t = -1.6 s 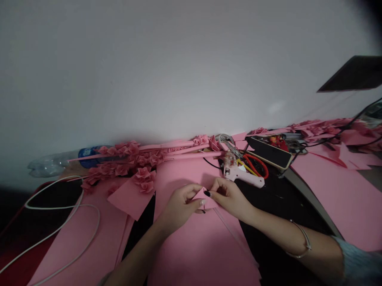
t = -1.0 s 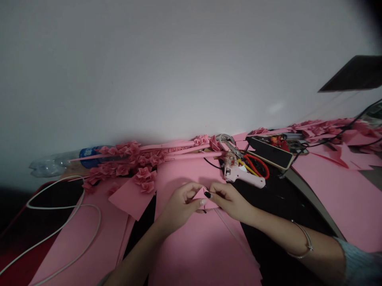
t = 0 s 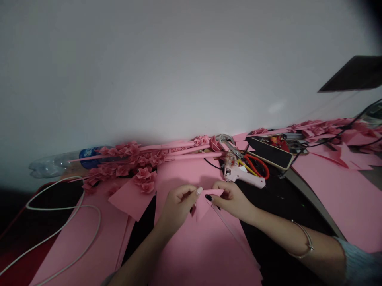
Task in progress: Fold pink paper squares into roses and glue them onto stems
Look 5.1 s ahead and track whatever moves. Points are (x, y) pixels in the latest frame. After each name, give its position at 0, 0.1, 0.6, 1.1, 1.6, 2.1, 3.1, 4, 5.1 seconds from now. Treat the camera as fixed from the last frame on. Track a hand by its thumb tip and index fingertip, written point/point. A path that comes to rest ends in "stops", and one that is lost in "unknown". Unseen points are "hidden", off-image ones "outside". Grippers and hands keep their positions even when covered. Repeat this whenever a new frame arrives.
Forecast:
small folded pink paper: (205, 202) (205, 202) (209, 201) (207, 195) (208, 196) (201, 184) (204, 188) (201, 190) (198, 190)
left hand: (201, 188)/(196, 205) (201, 188)/(198, 205) (204, 192)/(204, 202) (200, 189)/(198, 202) (203, 191)/(197, 204) (204, 188)/(196, 194) (207, 193)/(202, 181) (204, 187)/(209, 185) (208, 196)/(208, 195)
right hand: (208, 197)/(215, 200) (207, 193)/(215, 196) (209, 189)/(213, 200) (209, 188)/(219, 197) (210, 187)/(222, 199) (213, 184)/(208, 169) (213, 185)/(209, 179) (215, 195)/(205, 186) (219, 193)/(205, 181)

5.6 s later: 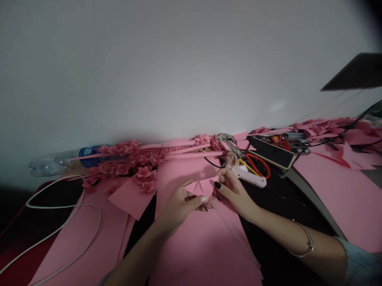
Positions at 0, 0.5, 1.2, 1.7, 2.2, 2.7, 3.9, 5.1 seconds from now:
small folded pink paper: (203, 188) (208, 196) (207, 202) (205, 196) (206, 189) (201, 195) (202, 197) (204, 199)
left hand: (210, 197)/(209, 190) (217, 208)/(213, 190) (221, 212)/(217, 205) (214, 206)/(213, 190) (209, 191)/(208, 201) (207, 192)/(204, 189) (212, 200)/(211, 186) (211, 203)/(213, 187)
right hand: (217, 183)/(219, 182) (210, 199)/(211, 214) (209, 197)/(217, 212) (211, 195)/(209, 212) (212, 188)/(213, 194) (210, 201)/(208, 202) (209, 190)/(220, 196) (211, 190)/(212, 191)

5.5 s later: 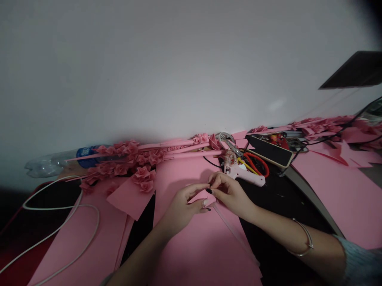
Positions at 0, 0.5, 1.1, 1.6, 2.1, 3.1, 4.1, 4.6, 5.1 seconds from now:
left hand: (210, 203)/(211, 186) (211, 202)/(211, 186) (210, 199)/(208, 183) (208, 199)/(210, 184) (206, 199)/(209, 182) (206, 199)/(210, 183) (208, 198)/(208, 181) (208, 199)/(209, 182) (208, 197)/(206, 179)
right hand: (210, 189)/(215, 192) (210, 189)/(215, 192) (208, 187)/(217, 196) (209, 192)/(216, 196) (210, 192)/(214, 195) (211, 187)/(214, 191) (208, 190)/(219, 199) (208, 190)/(219, 200) (208, 191)/(215, 204)

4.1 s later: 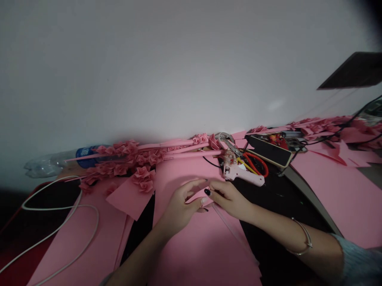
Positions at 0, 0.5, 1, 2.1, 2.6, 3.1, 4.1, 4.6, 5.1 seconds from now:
small folded pink paper: (201, 196) (201, 196) (199, 195) (203, 217) (201, 210) (205, 205) (211, 205) (202, 181) (202, 188)
left hand: (207, 198)/(208, 181) (207, 199)/(209, 182) (207, 197)/(206, 179) (207, 202)/(209, 205) (201, 194)/(199, 200) (201, 188)/(198, 195) (207, 197)/(205, 196) (201, 184)/(191, 185) (206, 190)/(208, 184)
right hand: (207, 190)/(219, 199) (207, 190)/(218, 200) (208, 191)/(215, 204) (206, 210)/(223, 215) (205, 195)/(220, 207) (207, 193)/(218, 205) (208, 190)/(223, 201) (213, 182)/(202, 174) (213, 187)/(202, 179)

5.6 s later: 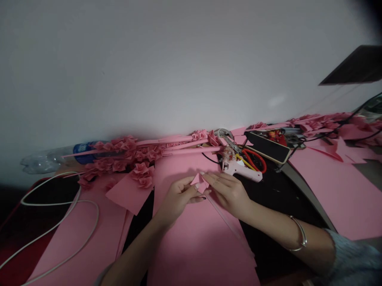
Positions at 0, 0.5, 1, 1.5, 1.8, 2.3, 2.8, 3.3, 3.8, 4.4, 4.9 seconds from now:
small folded pink paper: (200, 184) (199, 183) (198, 183) (199, 184) (202, 188) (202, 189) (204, 193) (206, 192) (205, 191) (202, 187) (202, 186)
left hand: (203, 184)/(207, 179) (202, 183)/(204, 181) (203, 186)/(206, 180) (205, 188)/(207, 183) (208, 193)/(205, 181) (208, 194)/(204, 182) (208, 200)/(206, 185) (208, 199)/(206, 183) (202, 193)/(202, 182) (198, 184)/(197, 174) (198, 185)/(198, 172)
right hand: (213, 186)/(202, 175) (211, 188)/(197, 178) (212, 188)/(197, 178) (215, 186)/(203, 174) (210, 186)/(213, 190) (207, 186)/(213, 200) (207, 187)/(220, 198) (208, 182)/(219, 193) (209, 181)/(220, 192) (209, 182)/(217, 195) (208, 185)/(206, 177)

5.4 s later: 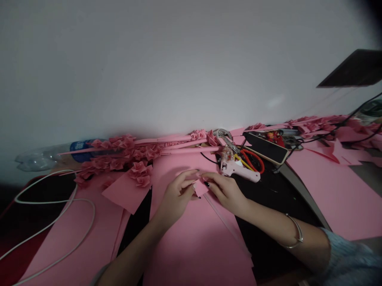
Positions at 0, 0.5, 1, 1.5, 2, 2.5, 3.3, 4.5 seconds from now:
left hand: (196, 184)/(197, 171) (197, 184)/(197, 171) (196, 185)/(198, 171) (200, 186)/(199, 173) (205, 189)/(203, 183) (206, 191)/(203, 188) (200, 184)/(203, 180) (201, 185)/(200, 177)
right hand: (209, 183)/(200, 178) (209, 182)/(199, 179) (209, 183)/(199, 178) (213, 182)/(203, 177) (213, 183)/(203, 180) (212, 187)/(206, 187) (210, 186)/(203, 186) (212, 191)/(197, 182)

